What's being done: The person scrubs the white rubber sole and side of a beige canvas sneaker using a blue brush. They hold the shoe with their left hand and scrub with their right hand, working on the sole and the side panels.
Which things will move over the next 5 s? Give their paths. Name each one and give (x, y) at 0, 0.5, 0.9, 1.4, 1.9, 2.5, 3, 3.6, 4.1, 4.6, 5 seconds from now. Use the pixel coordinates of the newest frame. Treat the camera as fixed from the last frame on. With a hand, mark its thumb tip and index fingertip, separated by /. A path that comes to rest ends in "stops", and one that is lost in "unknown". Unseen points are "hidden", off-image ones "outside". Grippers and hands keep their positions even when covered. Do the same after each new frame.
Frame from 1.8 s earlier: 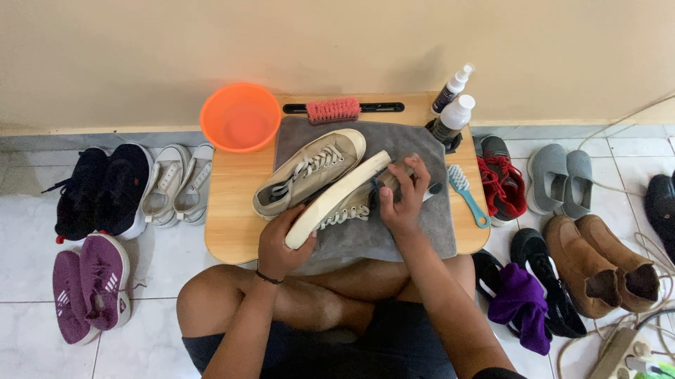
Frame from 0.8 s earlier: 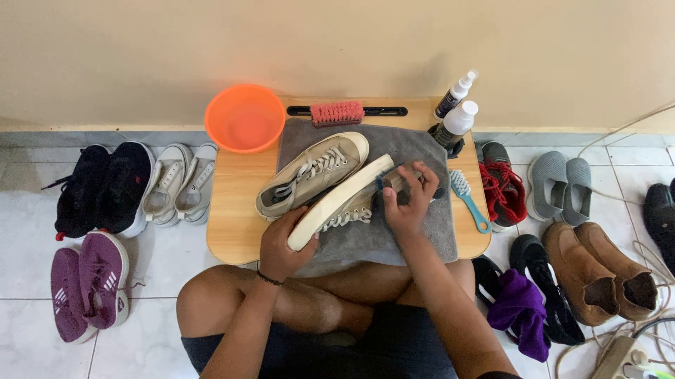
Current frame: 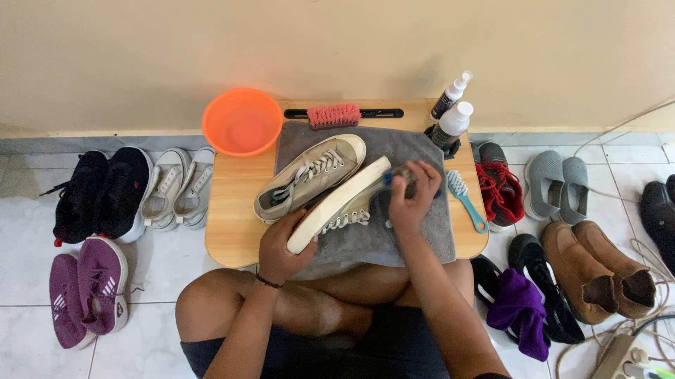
wooden brush with blue bristles: (404, 179) (398, 183) (396, 184) (407, 180) (394, 182) (383, 190) (393, 184) (403, 177) (399, 176) (387, 181) (397, 175)
right hand: (397, 175)/(408, 162) (388, 184)/(401, 166) (382, 188)/(395, 170) (401, 176)/(412, 164) (374, 187)/(394, 172) (357, 198)/(374, 184) (372, 187)/(395, 174) (390, 179)/(406, 159) (380, 182)/(402, 164) (365, 189)/(389, 171) (379, 177)/(402, 162)

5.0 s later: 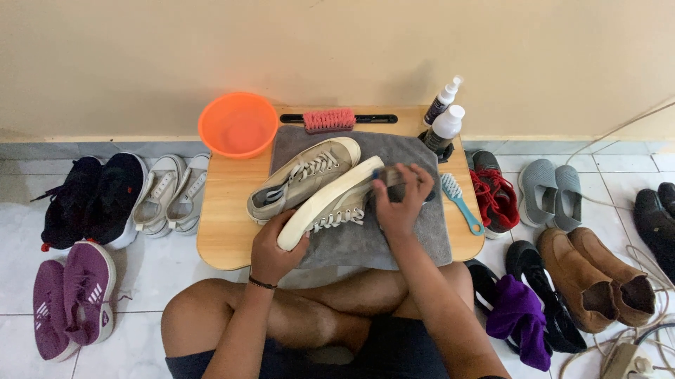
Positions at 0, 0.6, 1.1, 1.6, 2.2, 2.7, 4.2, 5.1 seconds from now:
wooden brush with blue bristles: (393, 178) (381, 184) (384, 185) (377, 189) (388, 184) (392, 180) (400, 179) (373, 186)
right hand: (375, 180)/(398, 165) (361, 190)/(382, 172) (365, 190)/(383, 175) (357, 202)/(371, 185) (368, 187)/(387, 173) (373, 182)/(394, 169) (388, 175)/(409, 164) (349, 201)/(375, 180)

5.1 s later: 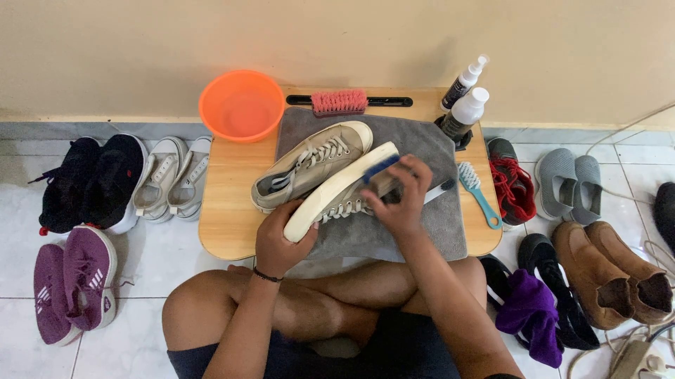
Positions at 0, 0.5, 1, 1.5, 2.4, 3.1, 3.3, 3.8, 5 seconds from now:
wooden brush with blue bristles: (386, 175) (401, 168) (390, 172) (406, 166) (396, 171) (405, 166) (396, 169) (410, 165) (397, 169)
right hand: (360, 190)/(389, 168) (381, 176)/(409, 160) (363, 185)/(401, 176) (383, 168)/(417, 171) (372, 176)/(404, 178) (385, 166)/(416, 169) (371, 178)/(405, 176) (389, 163)/(416, 171) (371, 176)/(405, 176)

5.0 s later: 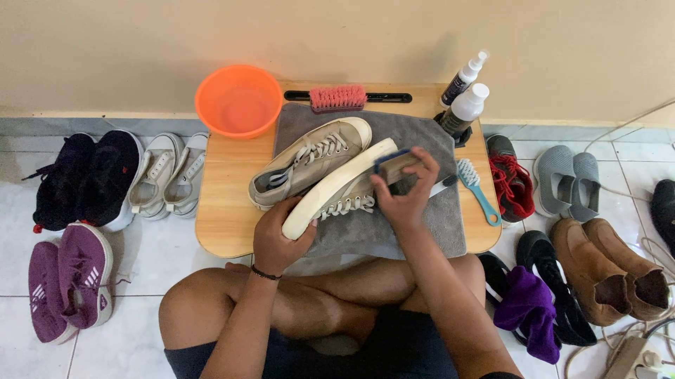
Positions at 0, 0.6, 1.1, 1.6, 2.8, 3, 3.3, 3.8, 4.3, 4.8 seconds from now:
right hand: (370, 174)/(405, 173) (375, 173)/(407, 172) (388, 163)/(418, 165) (373, 174)/(406, 172) (378, 170)/(407, 171) (378, 167)/(409, 169) (376, 165)/(406, 169) (382, 167)/(411, 169) (375, 170)/(407, 169) (385, 163)/(418, 155)

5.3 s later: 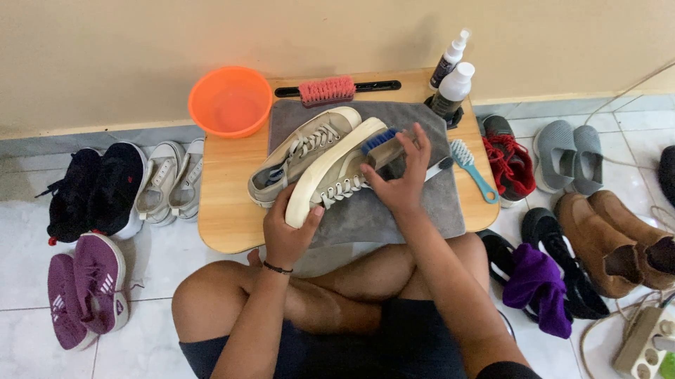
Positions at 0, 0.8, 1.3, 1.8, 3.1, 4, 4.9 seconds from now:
wooden brush with blue bristles: (384, 149) (381, 156) (393, 145) (381, 153) (354, 186) (376, 162) (390, 145)
left hand: (321, 208)/(301, 187) (328, 218)/(309, 189) stops
right hand: (359, 163)/(398, 132) (356, 179)/(390, 146) (368, 156)/(398, 133) (355, 174)/(384, 143) (342, 231)/(347, 180) (352, 183)/(382, 150) (380, 153)/(406, 137)

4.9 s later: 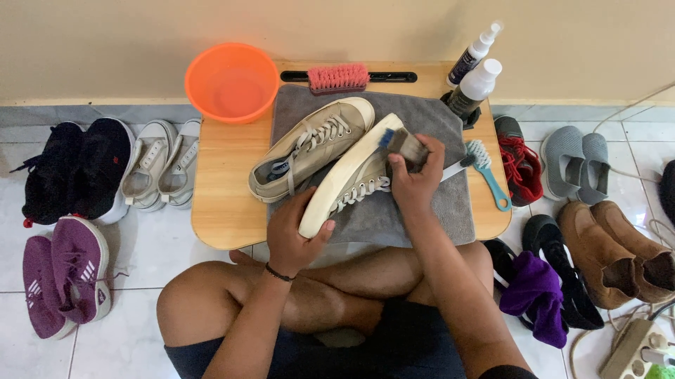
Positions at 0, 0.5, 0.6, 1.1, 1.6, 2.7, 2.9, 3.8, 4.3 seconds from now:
wooden brush with blue bristles: (403, 145) (391, 152) (372, 178) (393, 146) (387, 161) (410, 142) (384, 167) (411, 143) (399, 150)
right hand: (392, 154)/(420, 138) (381, 163)/(402, 144) (365, 193)/(379, 162) (385, 153)/(407, 141) (389, 168)/(401, 151) (405, 150)/(425, 132) (368, 191)/(397, 161) (404, 152)/(425, 128) (383, 164)/(406, 130)

